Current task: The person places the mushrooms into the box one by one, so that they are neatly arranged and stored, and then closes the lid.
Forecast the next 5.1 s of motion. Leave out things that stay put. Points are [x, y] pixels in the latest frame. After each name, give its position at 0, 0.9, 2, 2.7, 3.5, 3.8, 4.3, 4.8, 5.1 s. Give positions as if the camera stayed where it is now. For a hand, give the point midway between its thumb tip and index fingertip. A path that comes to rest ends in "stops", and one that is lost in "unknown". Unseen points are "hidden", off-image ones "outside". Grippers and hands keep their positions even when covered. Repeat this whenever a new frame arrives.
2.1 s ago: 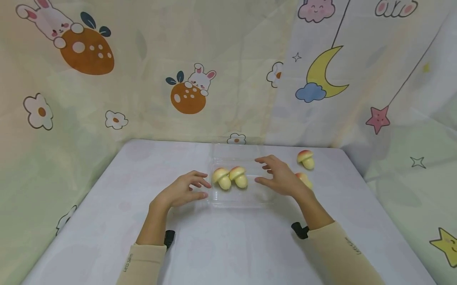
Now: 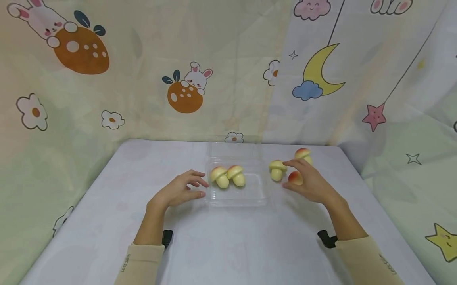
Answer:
yellow toy mushroom with red cap: [296, 179] [296, 179] [296, 179] [299, 185] [299, 183] [298, 180] [293, 175] [288, 173] [284, 170]
right hand: [286, 175] [294, 179] [299, 182] [300, 184] [301, 179] [300, 177] [296, 173] [293, 171] [288, 168]

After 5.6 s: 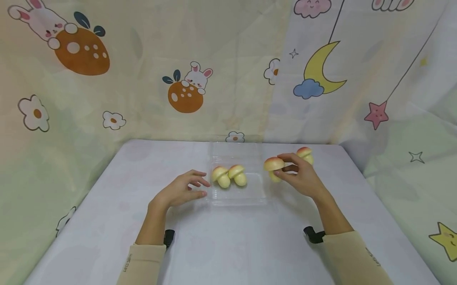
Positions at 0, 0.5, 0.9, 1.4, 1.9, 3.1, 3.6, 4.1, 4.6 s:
yellow toy mushroom with red cap: [275, 168] [268, 167] [262, 168] [259, 168] [256, 171] [255, 175] stops
right hand: [279, 167] [272, 166] [264, 165] [260, 167] [256, 170] [255, 171] [256, 167] [264, 161] [273, 159]

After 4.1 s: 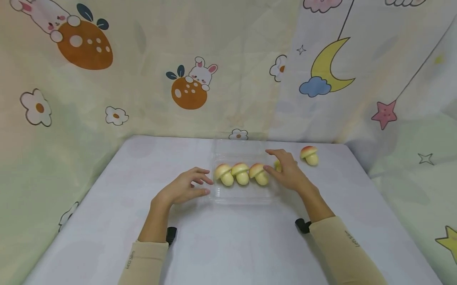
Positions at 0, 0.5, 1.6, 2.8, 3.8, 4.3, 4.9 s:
yellow toy mushroom with pale cap: [278, 167] [278, 167] [278, 167] [283, 168] [280, 161] [267, 165] [254, 174]
right hand: [268, 160] [278, 158] [284, 164] [284, 166] [281, 158] [269, 163] [256, 173]

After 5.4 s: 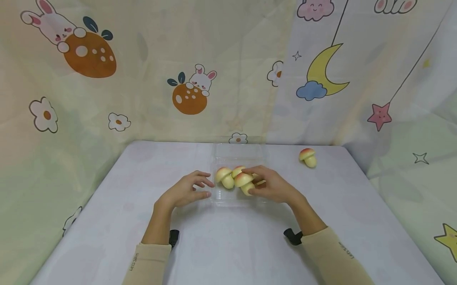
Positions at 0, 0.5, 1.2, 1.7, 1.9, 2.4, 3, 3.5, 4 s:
yellow toy mushroom with pale cap: [245, 184] [240, 188] stops
right hand: [247, 183] [242, 189] [242, 189] [245, 186] [248, 185] [254, 181] [261, 176] [274, 170] [286, 166]

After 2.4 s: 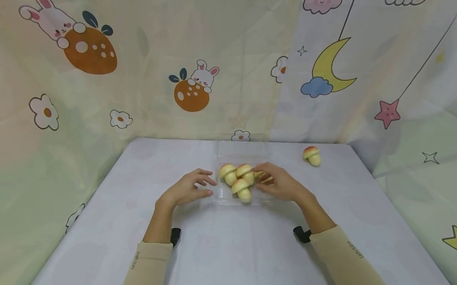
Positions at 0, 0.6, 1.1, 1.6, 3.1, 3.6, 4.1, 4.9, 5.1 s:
right hand: [256, 180] [264, 175] [277, 169] [290, 164] [309, 159] stops

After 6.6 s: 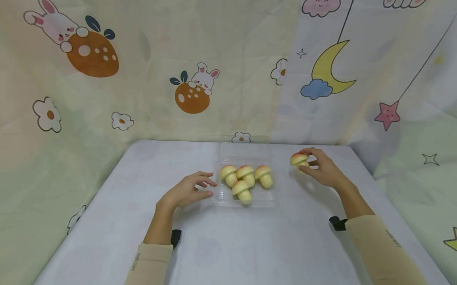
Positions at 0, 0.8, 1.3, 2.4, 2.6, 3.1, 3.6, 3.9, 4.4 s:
yellow toy mushroom with red cap: [300, 162] [287, 164] [279, 167] [265, 177] [265, 178] [262, 184] [262, 188] [262, 190] [261, 192]
right hand: [302, 161] [290, 164] [283, 168] [267, 177] [266, 178] [264, 183] [263, 188] stops

